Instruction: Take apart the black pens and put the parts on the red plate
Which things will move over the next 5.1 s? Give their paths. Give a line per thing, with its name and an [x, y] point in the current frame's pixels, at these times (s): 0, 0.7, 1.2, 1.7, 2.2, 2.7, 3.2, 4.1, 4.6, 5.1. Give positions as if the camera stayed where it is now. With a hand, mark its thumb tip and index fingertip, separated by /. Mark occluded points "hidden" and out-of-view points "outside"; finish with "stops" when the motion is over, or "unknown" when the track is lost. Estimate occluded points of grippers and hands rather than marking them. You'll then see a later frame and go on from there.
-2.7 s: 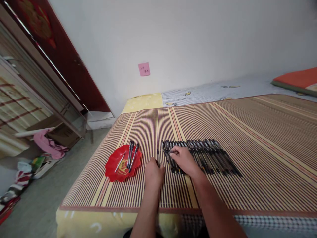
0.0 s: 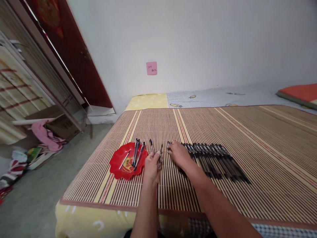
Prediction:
black pen barrel with grip: [152, 149] [151, 148] [161, 149] [157, 149] [158, 150] [156, 150] stops
thin pen ink refill: [161, 152] [161, 150] [170, 155] [169, 153] [169, 154] [168, 155] [167, 154] [165, 154] [168, 155] [168, 155]
small pen tip cone: hidden hidden [177, 144] [174, 147] [174, 148] [173, 149] [173, 147] [175, 146] [172, 150] [172, 151]
left hand: [162, 150]/[159, 155] [161, 150]/[159, 153] [171, 154]/[166, 156] [169, 156]/[164, 155] [168, 156]/[165, 159] [168, 158]/[163, 158] [165, 158]/[161, 156] [165, 156]/[161, 157] [166, 158]/[162, 158] [167, 158]/[163, 158]
right hand: [170, 150]/[168, 150] [167, 148]/[167, 147] [178, 146]/[176, 145] [176, 147]/[174, 147] [175, 149]/[173, 151] [176, 151]/[173, 152] [176, 150]/[173, 150] [175, 147]/[175, 149] [173, 150]/[171, 149] [173, 152]/[172, 151]

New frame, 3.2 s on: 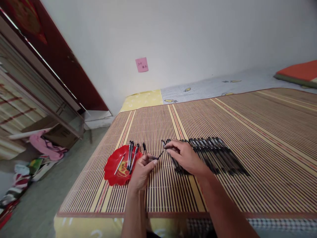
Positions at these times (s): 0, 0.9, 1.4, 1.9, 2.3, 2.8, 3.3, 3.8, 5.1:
black pen barrel with grip: [146, 153] [144, 154] [146, 154] [146, 154] [148, 154] [144, 154] [145, 152] [155, 152] [164, 156]
thin pen ink refill: [160, 155] [158, 155] [160, 157] [160, 157] [161, 159] [159, 158] [157, 153] [170, 148] [183, 136]
small pen tip cone: [165, 148] [167, 146] [164, 151] [164, 152] [165, 153] [161, 155] [160, 148] [178, 137] [195, 129]
left hand: [158, 160]/[154, 158] [157, 159]/[154, 159] [158, 160]/[155, 160] [158, 161]/[156, 160] [158, 161]/[158, 161] [159, 161]/[156, 159] [159, 158]/[155, 157] [155, 153]/[161, 157] [166, 158]/[167, 165]
right hand: [168, 150]/[165, 150] [167, 147]/[167, 149] [165, 151]/[163, 150] [165, 153]/[164, 152] [165, 155]/[163, 152] [160, 154]/[163, 153] [160, 151]/[160, 149] [179, 135]/[180, 135] [195, 127]/[197, 128]

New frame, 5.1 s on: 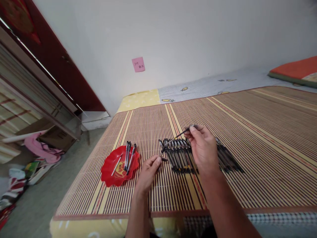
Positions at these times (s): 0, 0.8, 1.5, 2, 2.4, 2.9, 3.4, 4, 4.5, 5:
thin pen ink refill: [179, 136] [178, 137] [168, 142] hidden hidden hidden hidden hidden hidden hidden
small pen tip cone: [190, 128] [189, 128] [170, 139] [164, 144] stops
left hand: [162, 158]/[163, 165] [163, 159]/[165, 161] [160, 157]/[165, 159] [158, 157]/[162, 159] [159, 157]/[161, 158] [158, 157]/[160, 158] stops
right hand: [190, 126]/[192, 127] [189, 127]/[190, 127] [169, 139]/[170, 139] [163, 145]/[164, 144] [163, 144]/[160, 140] [163, 145]/[161, 142] [163, 144]/[160, 141] [163, 144]/[162, 143] stops

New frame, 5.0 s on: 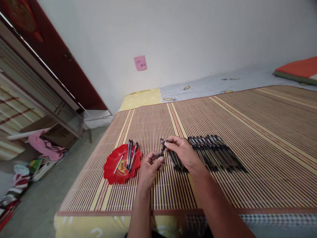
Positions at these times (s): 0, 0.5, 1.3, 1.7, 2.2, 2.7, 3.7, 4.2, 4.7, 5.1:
black pen barrel with grip: [160, 156] [160, 157] [158, 155] [142, 151] [139, 150] [144, 152] [160, 160] [160, 161] [120, 151] [124, 154]
small pen tip cone: [164, 143] [164, 144] [158, 141] [142, 138] [139, 137] [148, 139] hidden hidden hidden hidden
clear and black pen cap: hidden hidden hidden [161, 143] [163, 140] [166, 136] [165, 150] [165, 151] [120, 140] [124, 145]
left hand: [163, 157]/[161, 158] [161, 154]/[163, 157] [157, 152]/[156, 154] [142, 149]/[143, 148] [139, 149]/[141, 148] [146, 150]/[147, 149] [163, 156]/[163, 156] [164, 156]/[165, 158] [122, 149]/[121, 149] [127, 151]/[126, 153]
right hand: [164, 144]/[164, 144] [164, 144]/[163, 144] [164, 142]/[162, 141] [172, 138]/[169, 137] [161, 140]/[159, 138] [166, 129]/[167, 130] [167, 145]/[168, 143] [167, 145]/[170, 144] [175, 136]/[173, 136] [177, 136]/[175, 136]

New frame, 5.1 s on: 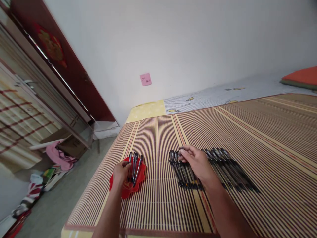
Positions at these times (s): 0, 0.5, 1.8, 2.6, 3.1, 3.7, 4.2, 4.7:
black pen barrel with grip: [176, 174] [176, 174] [176, 174] [176, 174] [170, 171] [161, 168] [156, 170] [154, 170]
left hand: [133, 163]/[132, 165] [134, 161]/[132, 165] [137, 166]/[137, 168] [140, 164]/[139, 164] [173, 171]/[168, 167] [163, 172]/[161, 175] stops
right hand: [180, 150]/[179, 149] [180, 149]/[179, 149] [183, 148]/[181, 148] [185, 148]/[183, 148] [186, 146]/[185, 148] [177, 161]/[176, 163] [174, 170]/[174, 171] [174, 170]/[174, 168]

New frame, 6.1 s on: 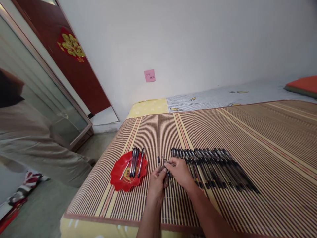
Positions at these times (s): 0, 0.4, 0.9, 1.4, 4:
black pen barrel with grip: [159, 166] [149, 175] [142, 196] [131, 228] hidden
thin pen ink refill: [163, 164] [160, 174] [156, 190] [152, 213] hidden
left hand: [168, 167]/[168, 168] [160, 175]/[161, 177] unknown
right hand: [165, 163]/[165, 166] [165, 161]/[162, 160] [165, 162]/[161, 163] [166, 162]/[163, 163] outside

